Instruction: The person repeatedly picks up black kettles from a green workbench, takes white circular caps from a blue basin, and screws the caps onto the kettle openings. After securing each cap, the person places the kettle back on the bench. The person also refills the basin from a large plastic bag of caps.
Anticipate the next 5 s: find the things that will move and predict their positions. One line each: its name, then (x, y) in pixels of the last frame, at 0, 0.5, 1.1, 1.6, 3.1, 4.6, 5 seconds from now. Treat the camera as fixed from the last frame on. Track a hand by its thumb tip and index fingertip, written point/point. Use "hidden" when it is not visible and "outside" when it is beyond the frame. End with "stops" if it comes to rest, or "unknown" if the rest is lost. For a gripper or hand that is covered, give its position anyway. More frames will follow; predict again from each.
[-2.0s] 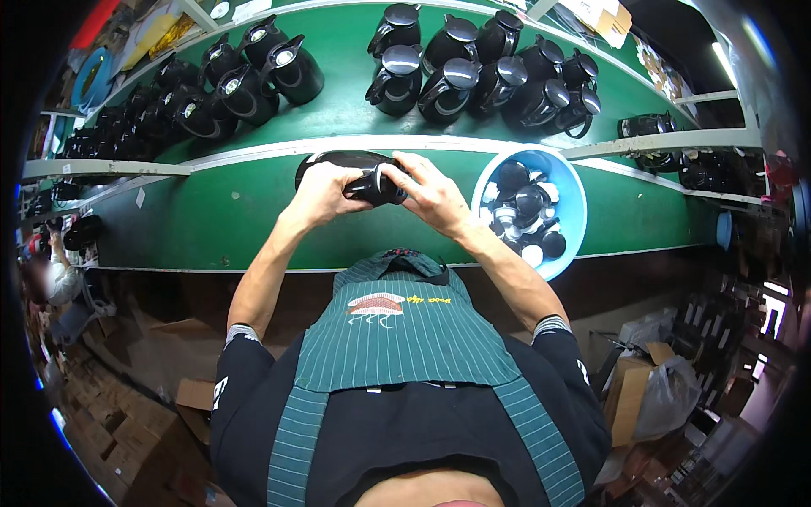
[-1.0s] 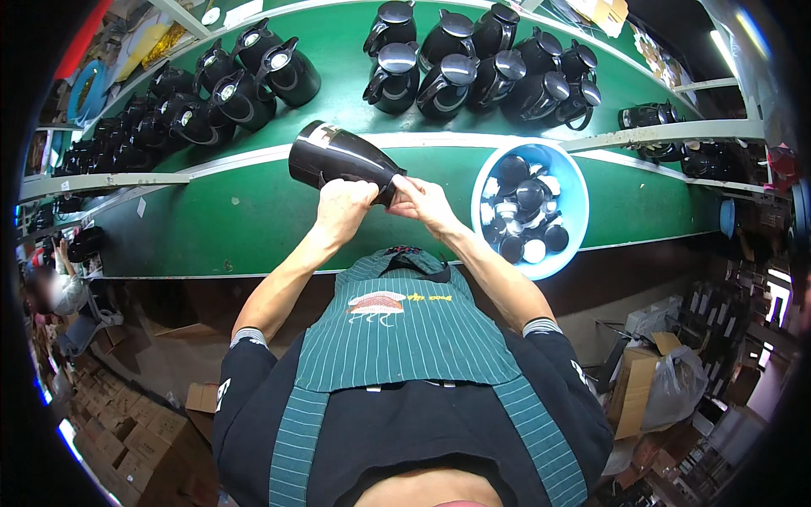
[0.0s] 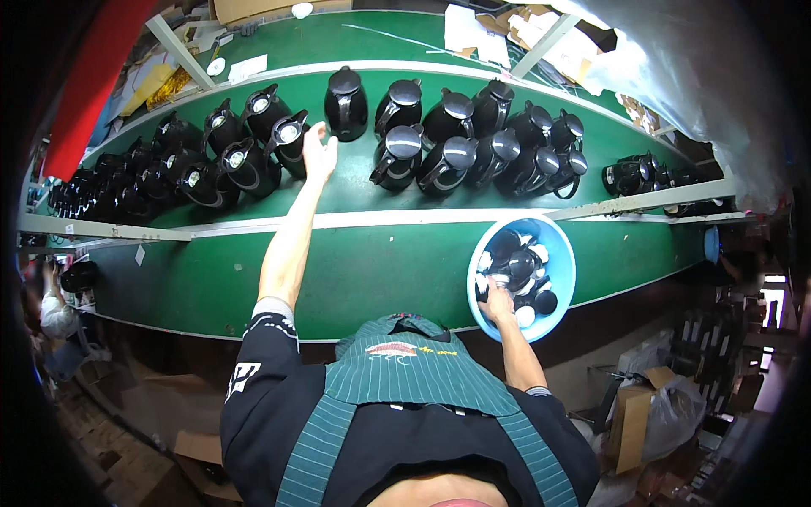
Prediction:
black kettle: (291, 143) (308, 189) (353, 239) (348, 240) (359, 247) (346, 161) (346, 161)
black kettle: (250, 167) (250, 167) (250, 167) (250, 167) (250, 167) (245, 176) (316, 247)
black and white kettle cap: hidden (510, 267) (398, 248) (398, 265) (404, 261) (342, 147) (342, 147)
black and white kettle cap: hidden hidden hidden hidden hidden (503, 242) (376, 245)
left hand: (333, 139)/(323, 125) (322, 196)/(298, 204) (376, 273)/(363, 263) (368, 278)/(367, 274) (377, 274)/(376, 272) (265, 202)/(241, 203) (336, 274)/(324, 268)
right hand: (480, 307)/(490, 276) (501, 275)/(514, 260) (400, 264)/(411, 232) (408, 254)/(399, 273) (389, 273)/(412, 243) (495, 258)/(511, 228) (376, 276)/(385, 227)

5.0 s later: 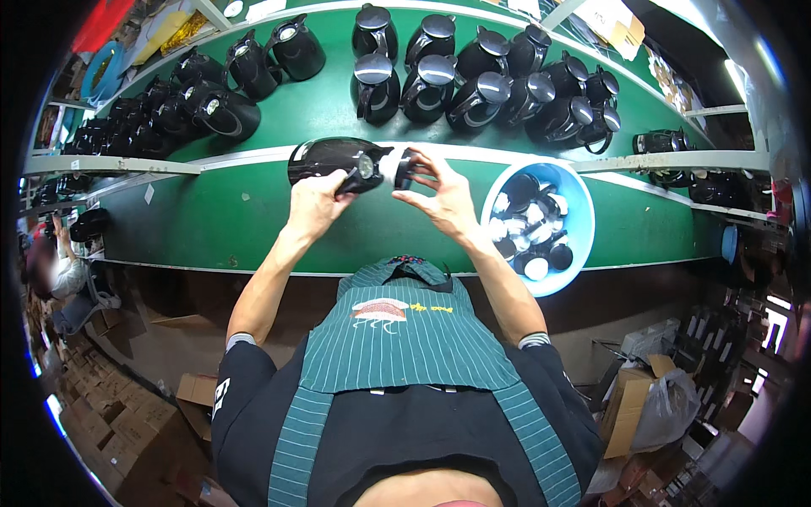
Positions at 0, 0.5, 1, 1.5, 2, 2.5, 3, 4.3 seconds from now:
black kettle: (336, 165) (350, 192) (345, 218) (357, 158) (359, 159) (314, 99) (324, 89) (324, 89)
black kettle: (297, 49) (297, 49) (297, 49) (297, 49) (297, 49) (297, 49) (297, 49) (359, 183)
black and white kettle cap: (399, 167) (394, 206) (396, 216) (407, 195) (396, 190) (306, 82) (315, 71) (315, 71)
black and white kettle cap: hidden hidden hidden hidden hidden hidden (517, 190) (404, 172)
left hand: (354, 196)/(342, 188) (364, 218)/(360, 200) (357, 226)/(358, 207) (376, 207)/(377, 207) (356, 213)/(357, 205) (321, 109)/(309, 111) (295, 75)/(273, 70) (377, 210)/(371, 198)
right hand: (396, 197)/(411, 148) (416, 216)/(390, 204) (419, 221)/(386, 228) (428, 168)/(402, 205) (419, 173)/(387, 217) (500, 196)/(521, 175) (508, 201)/(531, 181) (413, 197)/(408, 151)

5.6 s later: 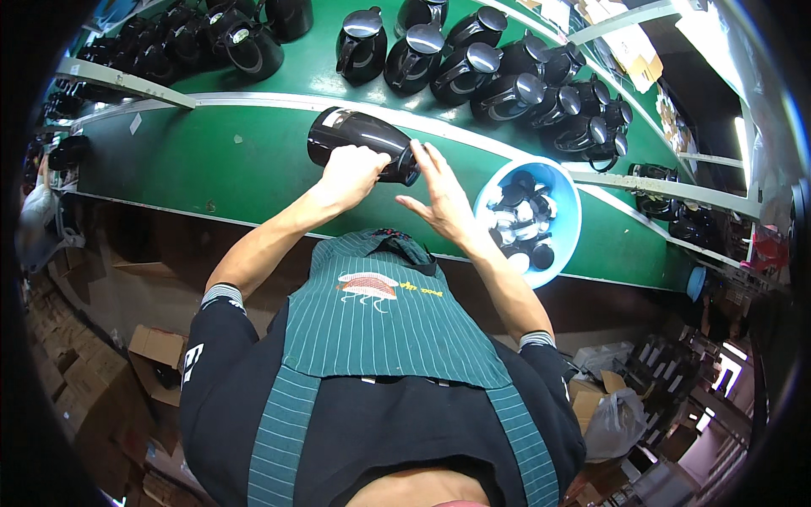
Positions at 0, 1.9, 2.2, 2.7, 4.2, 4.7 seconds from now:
black kettle: (361, 143) outside stops
black kettle: (252, 51) (246, 52) (252, 63) (261, 119) (256, 118) (279, 64)
black and white kettle cap: (412, 165) outside stops
black and white kettle cap: hidden hidden (386, 161) (276, 100) (284, 121) (281, 54)
left hand: (374, 177)/(376, 167) (230, 59)/(222, 32) (259, 77)/(242, 75) (265, 142)/(255, 123) (281, 144)/(280, 137) (287, 85)/(279, 70)
right hand: (405, 188)/(425, 145) (373, 178)/(378, 154) (381, 192)/(379, 157) (293, 128)/(323, 115) (295, 140)/(316, 116) (384, 144)/(406, 131)

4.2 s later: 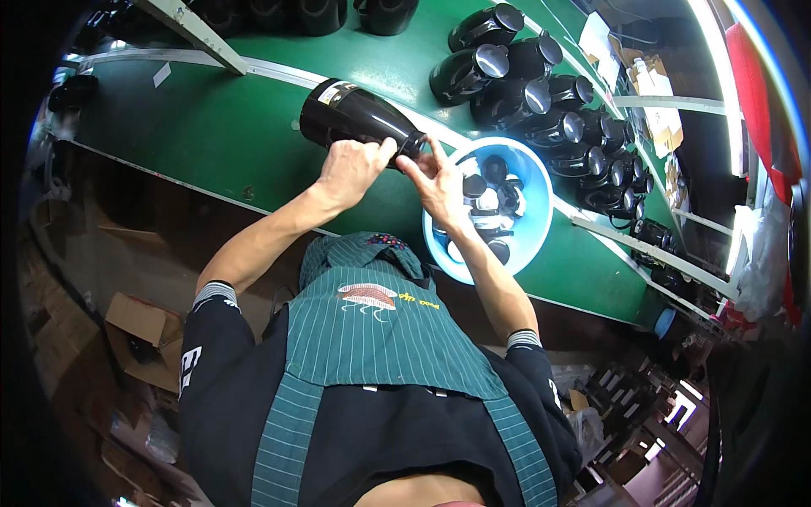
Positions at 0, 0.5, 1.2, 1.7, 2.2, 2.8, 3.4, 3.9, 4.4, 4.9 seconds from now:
black kettle: (359, 122) (389, 64) (426, 48) stops
black kettle: (388, 13) (388, 13) outside (340, 66) (352, 111) (372, 117) (364, 105) outside outside (453, 1)
black and white kettle cap: (417, 148) (408, 59) (443, 31) stops
black and white kettle cap: hidden (474, 172) (478, 168) (434, 91) (414, 143) (428, 146) (410, 157) outside outside outside
left hand: (378, 157)/(381, 150) (386, 89)/(381, 69) (388, 20)/(368, 1) (349, 101)/(331, 95) (361, 154)/(360, 142) (370, 155)/(369, 145) (371, 155)/(369, 156) outside (433, 12)/(421, 10) (337, 31)/(315, 24)
right hand: (402, 161)/(422, 138) (462, 176)/(482, 167) (462, 174)/(488, 168) (417, 130)/(459, 85) (407, 151)/(415, 129) (435, 131)/(416, 153) (420, 139)/(395, 152) (443, 203)/(467, 183) (445, 194)/(466, 181) (469, 156)/(489, 146)

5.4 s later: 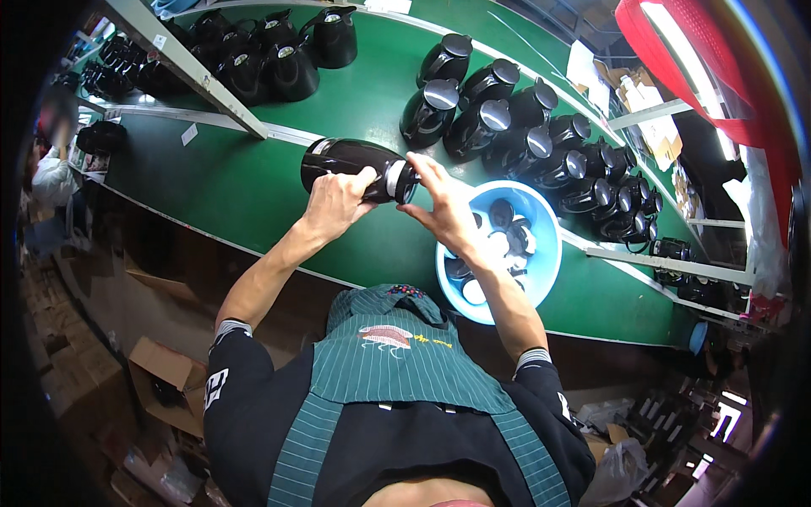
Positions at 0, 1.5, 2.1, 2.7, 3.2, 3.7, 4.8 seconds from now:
black kettle: (354, 170) (357, 175) (357, 90) (404, 56) stops
black kettle: (291, 72) (291, 72) (291, 72) (291, 72) (317, 91) (356, 141) (362, 158)
black and white kettle cap: (403, 181) (404, 211) (364, 70) (410, 36) stops
black and white kettle cap: hidden hidden hidden (478, 221) (437, 157) (402, 161) (410, 181)
left hand: (372, 203)/(367, 181) (381, 218)/(383, 214) (364, 100)/(347, 92) (351, 69)/(342, 55) (334, 108)/(314, 104) (376, 183)/(370, 164) (375, 196)/(380, 174)
right hand: (406, 209)/(412, 156) (414, 196)/(401, 213) (452, 236)/(471, 215) (468, 235)/(491, 221) (433, 182)/(457, 152) (412, 192)/(406, 149) (418, 186)/(429, 178)

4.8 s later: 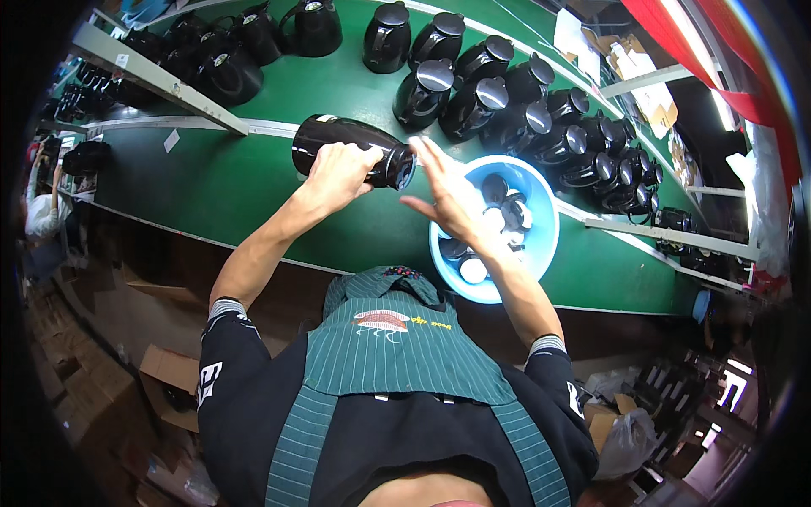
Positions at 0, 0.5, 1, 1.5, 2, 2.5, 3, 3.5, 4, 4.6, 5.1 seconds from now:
black kettle: (348, 148) (358, 151) (342, 113) (370, 80) stops
black kettle: (313, 27) (313, 27) (313, 27) (313, 27) (317, 31) (322, 126) (340, 161) (344, 169) (349, 168) (290, 107) (345, 30)
black and white kettle cap: (402, 169) (414, 173) (367, 106) (374, 63) stops
black and white kettle cap: hidden hidden hidden hidden (456, 229) (422, 141) (399, 163) (398, 183) (407, 188) (319, 94) (341, 11)
left hand: (366, 185)/(370, 162) (378, 184)/(377, 174) (353, 136)/(346, 118) (380, 85)/(371, 97) (321, 48)/(296, 31) (335, 152)/(316, 146) (364, 196)/(359, 180) (362, 204)/(359, 190) (372, 208)/(369, 200) (311, 125)/(294, 123) (347, 39)/(337, 40)
right hand: (411, 172)/(422, 162) (395, 183)/(413, 162) (452, 206)/(460, 195) (441, 241)/(452, 218) (441, 231)/(448, 219) (416, 160)/(435, 118) (388, 179)/(407, 152) (399, 191)/(409, 166) (392, 200)/(405, 171) (452, 215)/(457, 199) (453, 253)/(450, 239)

